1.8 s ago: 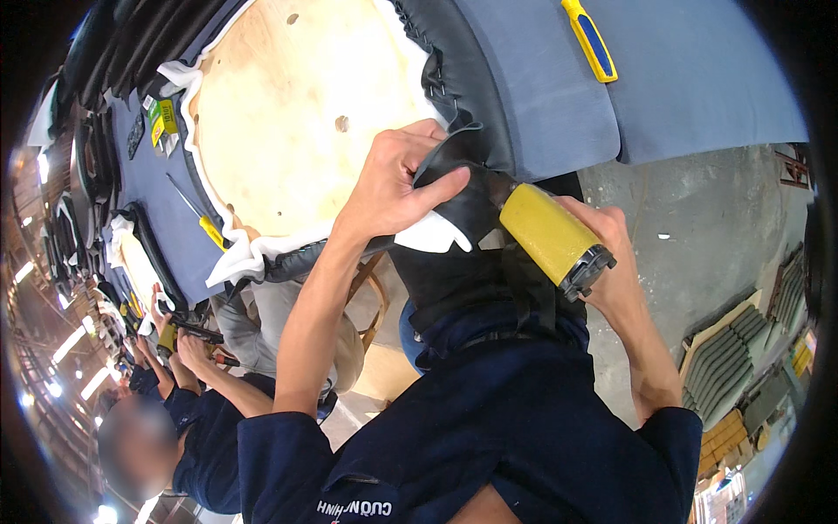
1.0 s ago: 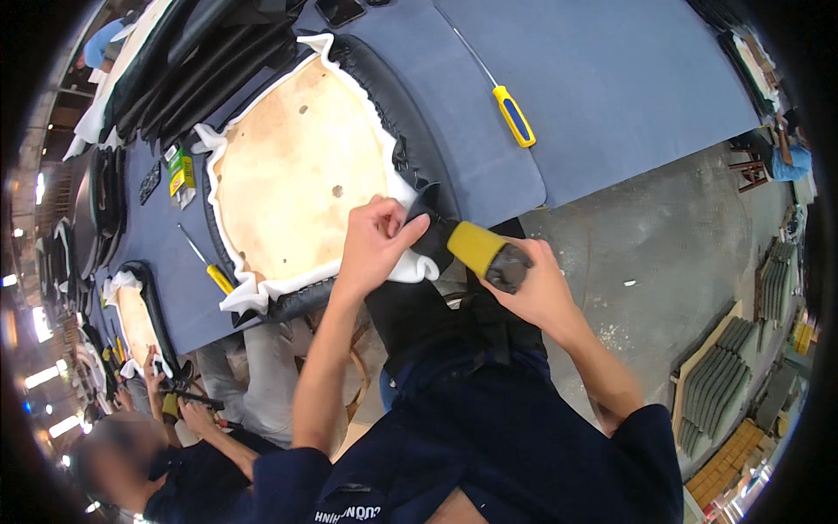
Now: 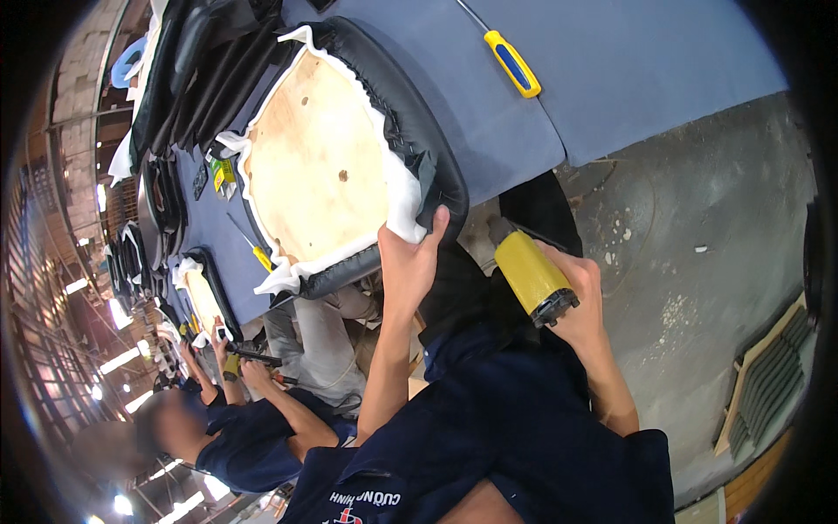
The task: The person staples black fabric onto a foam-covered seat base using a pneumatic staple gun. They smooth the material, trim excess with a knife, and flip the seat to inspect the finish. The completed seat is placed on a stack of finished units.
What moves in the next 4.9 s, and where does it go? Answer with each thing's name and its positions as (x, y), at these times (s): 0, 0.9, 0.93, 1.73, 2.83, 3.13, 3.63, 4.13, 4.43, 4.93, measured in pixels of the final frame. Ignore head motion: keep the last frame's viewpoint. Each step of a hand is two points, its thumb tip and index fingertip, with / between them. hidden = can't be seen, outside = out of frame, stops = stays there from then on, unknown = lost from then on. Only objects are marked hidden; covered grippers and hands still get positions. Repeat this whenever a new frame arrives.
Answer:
yellow pneumatic staple gun: (533, 274) (527, 269) (526, 269) (523, 243) (533, 256) (519, 249) (510, 211) (476, 182) (514, 202) (515, 208)
black padded seat with plywood base: (334, 160) (325, 180) (323, 181) (331, 192) (314, 181) (314, 183) (318, 183) (314, 172) (305, 174) (309, 186)
left hand: (446, 211)/(419, 189) (437, 215)/(427, 194) (435, 217)/(427, 195) (421, 204)/(429, 191) (442, 199)/(420, 207) (433, 186)/(417, 184) (427, 173)/(409, 181) (433, 172)/(414, 181) (422, 185)/(402, 175) (432, 183)/(412, 181)
right hand: (522, 283)/(529, 244) (509, 284)/(518, 244) (508, 284)/(518, 244) (502, 264)/(512, 229) (515, 274)/(537, 245) (502, 270)/(527, 235) (483, 232)/(514, 207) (472, 213)/(504, 178) (482, 221)/(508, 194) (488, 232)/(521, 211)

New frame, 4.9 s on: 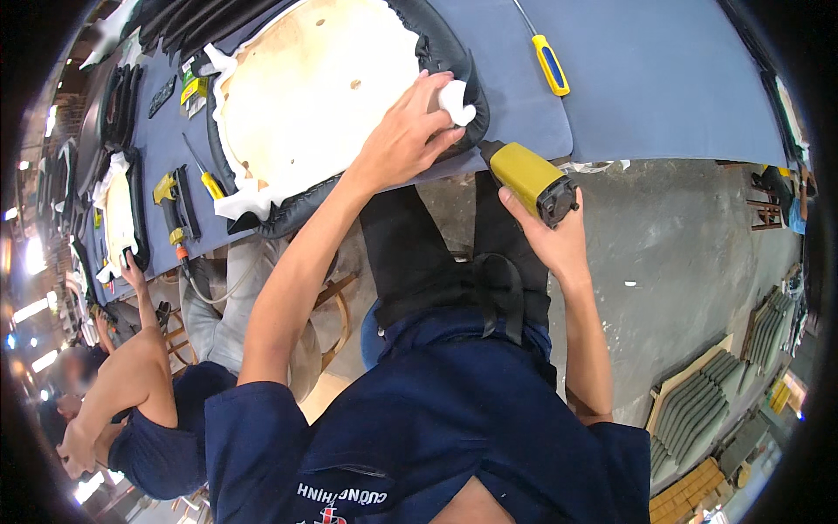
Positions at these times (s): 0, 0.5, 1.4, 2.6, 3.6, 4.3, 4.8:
yellow pneumatic staple gun: (529, 182) (520, 156) (518, 159) (503, 160) (564, 150) (630, 79) (630, 79)
black padded seat with plywood base: (327, 97) (323, 108) (319, 101) (322, 98) (302, 88) (314, 84) (335, 48)
left hand: (461, 135)/(440, 128) (454, 120)/(438, 119) (447, 125)/(432, 118) (439, 115)/(442, 95) (335, 149)/(323, 135) (259, 200)/(251, 188) (358, 263)/(371, 254)
right hand: (503, 196)/(527, 190) (493, 170)/(509, 158) (493, 165)/(502, 149) (479, 166)/(494, 150) (536, 143)/(541, 129) (442, 80)/(452, 88) unknown

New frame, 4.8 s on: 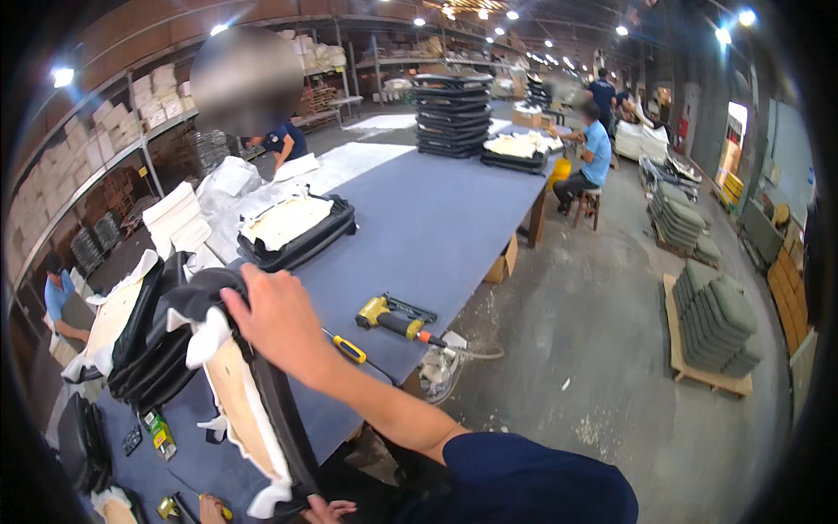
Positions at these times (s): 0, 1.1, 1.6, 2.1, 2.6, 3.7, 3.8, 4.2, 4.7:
black padded seat with plywood base: (246, 400) (300, 445) (284, 429) (273, 432) (280, 420) (280, 420) (280, 420) (287, 412) (285, 414)
left hand: (314, 496)/(326, 500) outside/(254, 520) (252, 515)/(245, 514) (281, 469)/(264, 463) (288, 448)/(270, 440) (256, 453)/(219, 450) (242, 443)/(208, 445) (209, 392)/(206, 406) (209, 392)/(216, 410)
right hand: (228, 298)/(249, 295) (405, 368)/(405, 362) (414, 468)/(414, 467) (341, 425)/(341, 423) (318, 409)/(319, 407) (347, 395)/(337, 364) (336, 388)/(326, 357) (297, 348)/(297, 324) (268, 349)/(289, 349)

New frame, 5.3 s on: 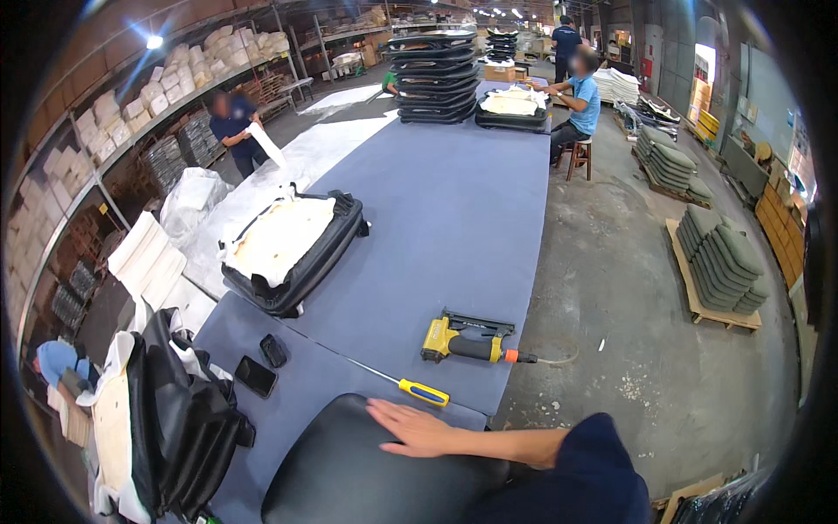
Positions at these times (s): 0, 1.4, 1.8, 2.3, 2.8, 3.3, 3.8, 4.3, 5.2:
black padded seat with plywood base: (373, 478) (207, 248) (223, 193) outside (320, 207) stops
black padded seat with plywood base: (128, 422) (128, 422) (128, 422) (128, 422) (128, 422) (128, 422) (128, 422) (128, 422) (204, 518)
left hand: outside outside/(209, 503) (250, 474)/(227, 462) (243, 464)/(231, 458) (236, 468)/(227, 463) (234, 449)/(217, 444) (335, 506)/(306, 505) (265, 522)/outside (343, 522)/(329, 518)
right hand: (383, 445)/(374, 407) outside/(415, 427) (472, 296)/(436, 233) (325, 71)/(334, 70) (364, 365)/(365, 359) (354, 399)/(351, 396) (347, 403)/(342, 397) (365, 444)/(348, 422) (376, 446)/(363, 459)

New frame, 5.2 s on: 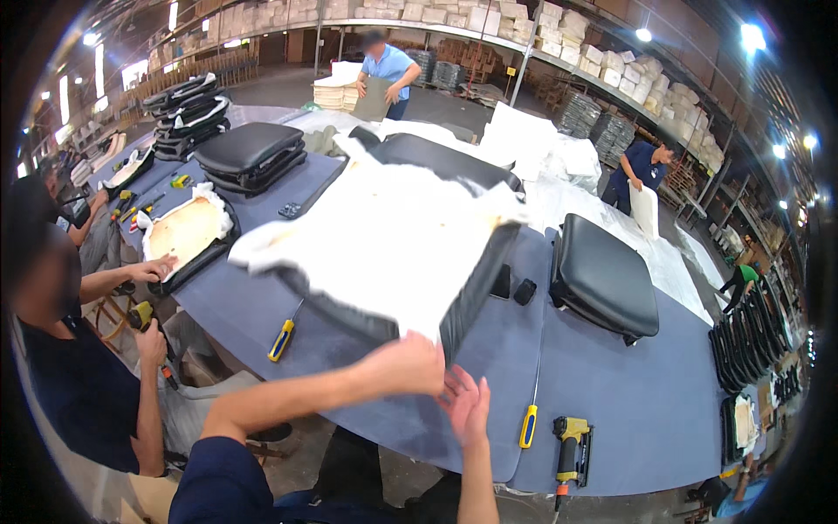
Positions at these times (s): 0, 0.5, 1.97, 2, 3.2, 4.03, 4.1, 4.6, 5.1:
black padded seat with plywood base: (386, 249) (396, 375) (407, 379) (407, 379) (394, 379) (393, 383) (394, 386) (398, 382) (409, 376)
left hand: (417, 363)/(419, 352) (412, 490)/(442, 458) (469, 300)/(485, 284) (468, 299)/(482, 282) (358, 427)/(362, 403) (350, 425)/(357, 408) (351, 426)/(357, 410) (357, 427)/(360, 412) (469, 494)/(452, 479)
right hand: (477, 378)/(456, 371) (472, 454)/(465, 448) (456, 438)/(450, 447) (458, 438)/(451, 448) (450, 476)/(466, 466) (456, 487)/(466, 476) (455, 491)/(463, 479) (466, 490)/(472, 478) (497, 490)/(493, 481)

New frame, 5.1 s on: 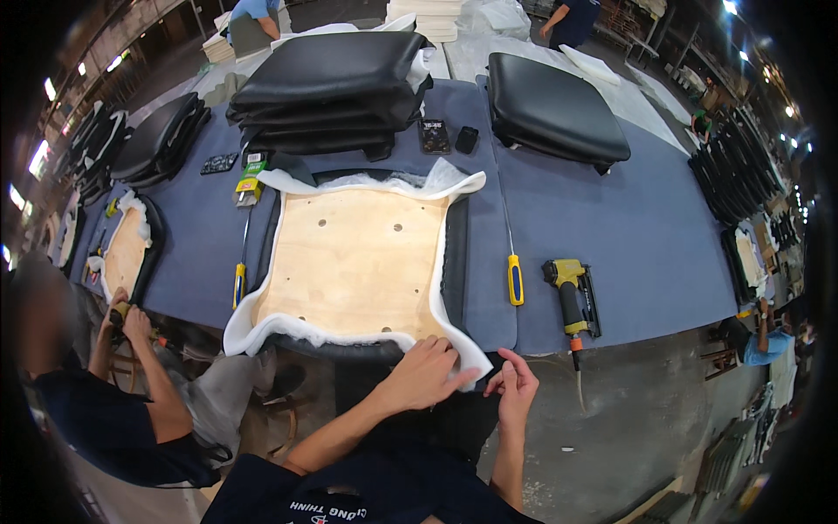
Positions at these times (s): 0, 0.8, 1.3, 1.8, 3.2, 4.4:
yellow pneumatic staple gun: (572, 297) (572, 297) (572, 297) (572, 297) (487, 342) (579, 309)
black padded seat with plywood base: (356, 262) (376, 252) (372, 250) (372, 247) (370, 256) (368, 246)
left hand: (474, 375)/(453, 362) (464, 324)/(447, 311) (443, 308)/(436, 298) (450, 302)/(449, 298) (456, 303)/(448, 302) (316, 309)/(313, 286)
right hand: (505, 362)/(499, 351) (470, 304)/(433, 292) (476, 304)/(440, 296) (556, 312)/(578, 298) (481, 360)/(493, 338) (568, 306)/(576, 307)

